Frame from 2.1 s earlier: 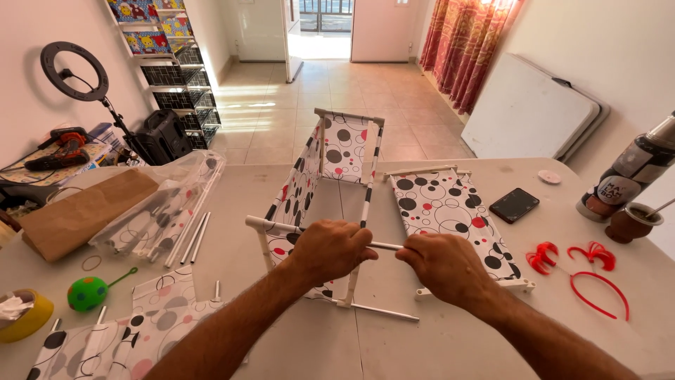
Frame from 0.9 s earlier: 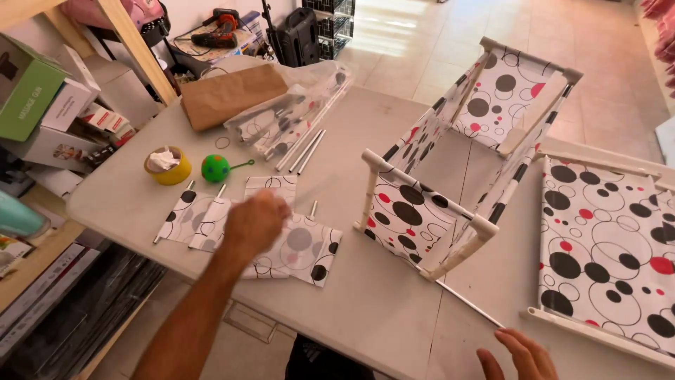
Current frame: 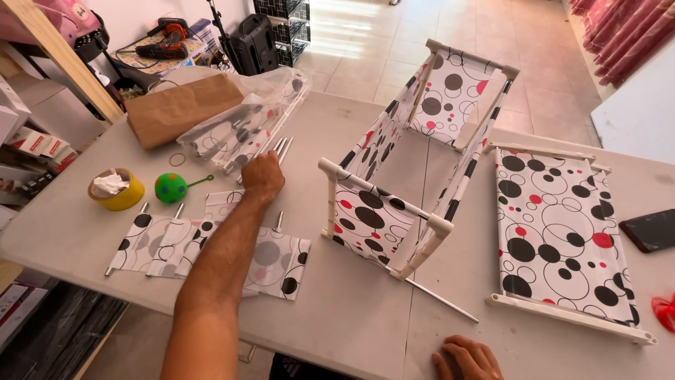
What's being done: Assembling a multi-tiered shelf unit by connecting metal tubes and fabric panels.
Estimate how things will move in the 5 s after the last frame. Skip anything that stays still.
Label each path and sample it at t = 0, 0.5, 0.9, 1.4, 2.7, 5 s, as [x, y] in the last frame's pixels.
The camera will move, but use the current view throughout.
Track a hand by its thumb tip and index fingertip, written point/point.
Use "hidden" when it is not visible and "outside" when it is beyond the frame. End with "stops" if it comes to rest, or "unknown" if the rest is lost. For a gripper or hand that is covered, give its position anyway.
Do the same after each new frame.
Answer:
dotted fabric shelf frame: [413, 167] [413, 167] [413, 167] [397, 170] [443, 146] [433, 130]
short metal tube: [442, 301] [442, 301] [442, 301] [439, 299] [672, 174] [281, 167]
large dotted panel with plastic end bars: [462, 177] [462, 177] [462, 177] [451, 174] [484, 186] [497, 152]
small dotted fabric panel: [369, 220] [369, 220] [369, 220] [355, 211] [466, 33] [468, 23]
left hand: [272, 169]/[271, 165] [282, 168]/[273, 164] [308, 192]/[297, 195] [358, 280]/[355, 266] [576, 150]/[589, 115] [280, 174]/[275, 173]
right hand: [437, 349]/[441, 348] [437, 348]/[442, 348] [437, 349]/[443, 340] [422, 287]/[425, 286] [592, 133]/[573, 184] unknown

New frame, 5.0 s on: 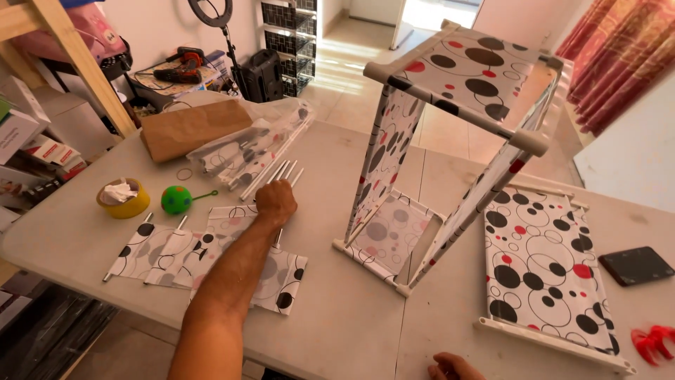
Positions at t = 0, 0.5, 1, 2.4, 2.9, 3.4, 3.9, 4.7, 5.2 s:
dotted fabric shelf frame: [432, 164] [432, 164] [432, 164] [440, 158] [404, 202] [399, 214] [397, 215] [399, 211] [403, 212]
large dotted panel with plastic end bars: [490, 185] [490, 185] [490, 185] [507, 175] [463, 208] [455, 221] [453, 221] [457, 220] [461, 221]
small dotted fabric panel: [464, 72] [464, 72] [464, 72] [525, 45] [447, 131] [441, 155] [441, 152] [445, 152] [455, 153]
left hand: [287, 196]/[282, 194] [283, 194]/[278, 189] [281, 198]/[281, 190] [364, 204]/[360, 199] [354, 206]/[345, 202] [367, 193]/[362, 180] [419, 284]/[410, 273] [421, 274]/[403, 281] [419, 284]/[427, 280]

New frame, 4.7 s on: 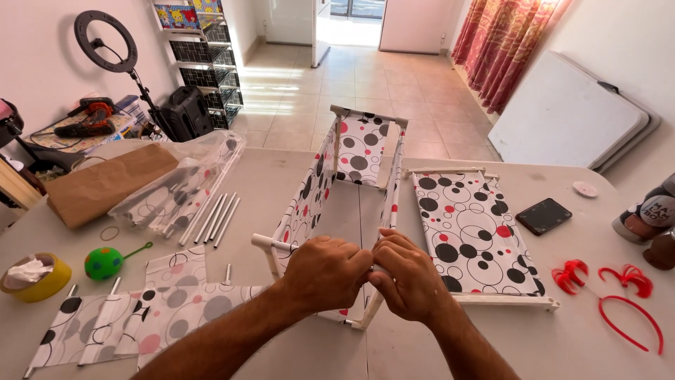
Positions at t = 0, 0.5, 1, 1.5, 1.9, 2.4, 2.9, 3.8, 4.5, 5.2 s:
dotted fabric shelf frame: [340, 211] [342, 211] [345, 208] [341, 201] [343, 167] [363, 177] [363, 179] [362, 189] [355, 192] [359, 194]
large dotted panel with plastic end bars: [390, 206] [393, 206] [402, 209] [408, 208] [414, 169] [415, 198] [414, 200] [422, 205] [413, 208] [412, 208]
small dotted fabric panel: [361, 148] [367, 148] [370, 152] [369, 129] [371, 176] [376, 275] [370, 282] [374, 307] stops
left hand: [365, 261]/[351, 271] [360, 269]/[366, 263] [358, 319]/[361, 316] [375, 299]/[365, 304] [409, 210]/[381, 212] [441, 204]/[401, 200] [432, 182]/[407, 182] [428, 168]/[399, 157] [405, 172]/[402, 163] [395, 187]/[409, 171]
right hand: [373, 275]/[375, 272] [372, 284]/[374, 258] [407, 199]/[403, 204] [407, 207]/[440, 159] [399, 245]/[397, 197] [424, 197]/[425, 174] [440, 181]/[422, 181] [451, 170]/[442, 177] [444, 183]/[441, 183] [437, 210]/[443, 165]

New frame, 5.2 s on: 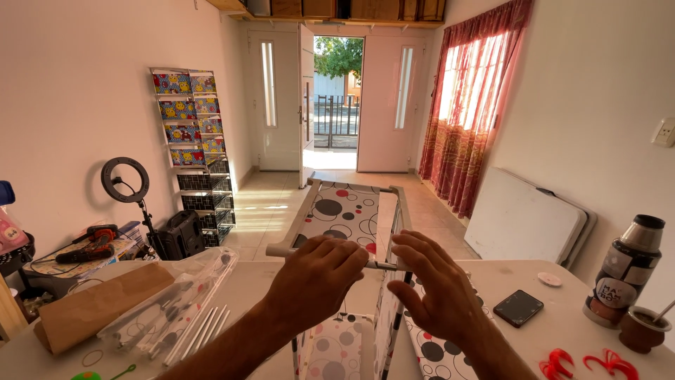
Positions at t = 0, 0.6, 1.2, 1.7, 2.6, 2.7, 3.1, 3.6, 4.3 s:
dotted fabric shelf frame: [340, 290] [343, 292] [335, 280] [331, 309] [326, 316] [328, 316] [328, 315] [327, 313] [328, 309]
large dotted panel with plastic end bars: [388, 301] [391, 292] [378, 280] [374, 297] [369, 301] stops
small dotted fabric panel: [334, 350] [338, 349] [309, 377] [309, 379] outside outside [297, 375] [295, 371] [311, 363]
left hand: [360, 272]/[367, 259] [308, 349]/[302, 354] [292, 299]/[287, 299] [301, 299]/[289, 300] [356, 368]/[350, 366] [358, 368]/[352, 368] [355, 367]/[347, 373] [361, 363]/[343, 374] outside
right hand: [390, 286]/[391, 253] outside outside [352, 377]/[365, 377] [359, 376]/[359, 349] [359, 375]/[362, 355] [361, 375]/[362, 364] [366, 369]/[372, 368] [362, 357]/[369, 352]

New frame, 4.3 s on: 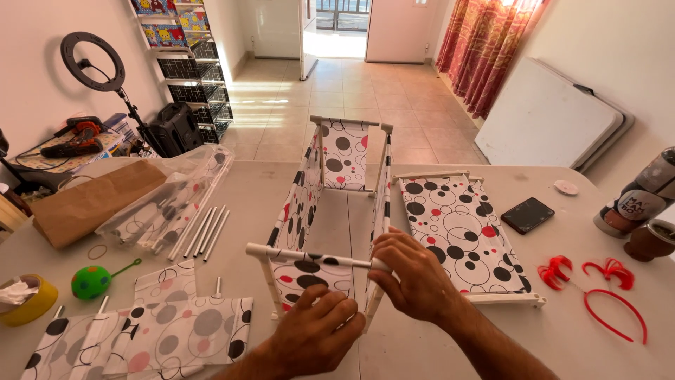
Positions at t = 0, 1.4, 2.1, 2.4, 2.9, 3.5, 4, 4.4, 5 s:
dotted fabric shelf frame: [330, 222] [342, 191] [332, 193] [314, 188] [315, 191] [322, 189] [336, 188] [349, 208] [327, 226]
large dotted panel with plastic end bars: [381, 216] [399, 205] [390, 202] [404, 203] [484, 204] [472, 222] [462, 240] stops
small dotted fabric panel: [310, 281] [345, 96] [336, 97] [320, 86] [322, 84] [330, 82] [364, 97] [380, 141] [361, 296]
left hand: [360, 322]/[356, 320] [404, 189]/[382, 177] [408, 182]/[374, 173] [387, 158]/[363, 142] [349, 135]/[358, 117] [357, 137]/[366, 115] [375, 155]/[400, 147] [431, 241]/[435, 223] [324, 328]/[316, 310]
right hand: [367, 273]/[374, 267] [396, 185]/[387, 175] [400, 171]/[397, 177] [416, 182]/[426, 156] [587, 173]/[610, 127] [566, 260]/[581, 251] [531, 291]/[534, 293] [528, 289]/[527, 274] [376, 299]/[372, 307]

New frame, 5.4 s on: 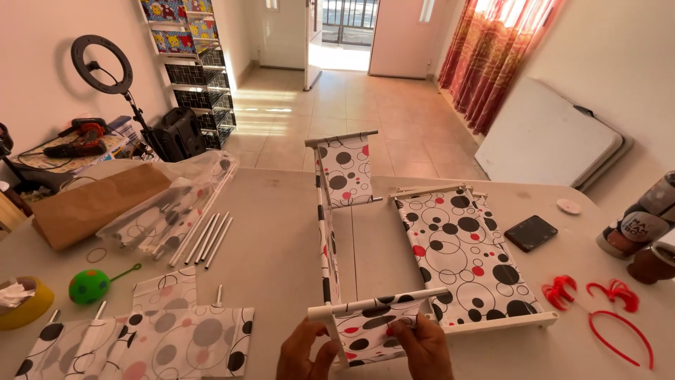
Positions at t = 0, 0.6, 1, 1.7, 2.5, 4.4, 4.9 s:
dotted fabric shelf frame: [335, 248] [338, 252] [330, 245] [322, 244] [313, 243] [314, 236] [314, 236]
small dotted fabric panel: [377, 327] [366, 338] [366, 339] [385, 341] [412, 337] [352, 342] [206, 348]
left hand: [336, 338]/[332, 336] [328, 324]/[324, 327] [310, 320]/[312, 325] [303, 316]/[307, 319] [286, 311]/[292, 309] outside/[351, 376] [174, 341]/[148, 323]
right hand: [394, 321]/[389, 329] [405, 319]/[398, 315] [411, 324]/[404, 315] [428, 321]/[427, 313] [464, 323]/[468, 315] unknown

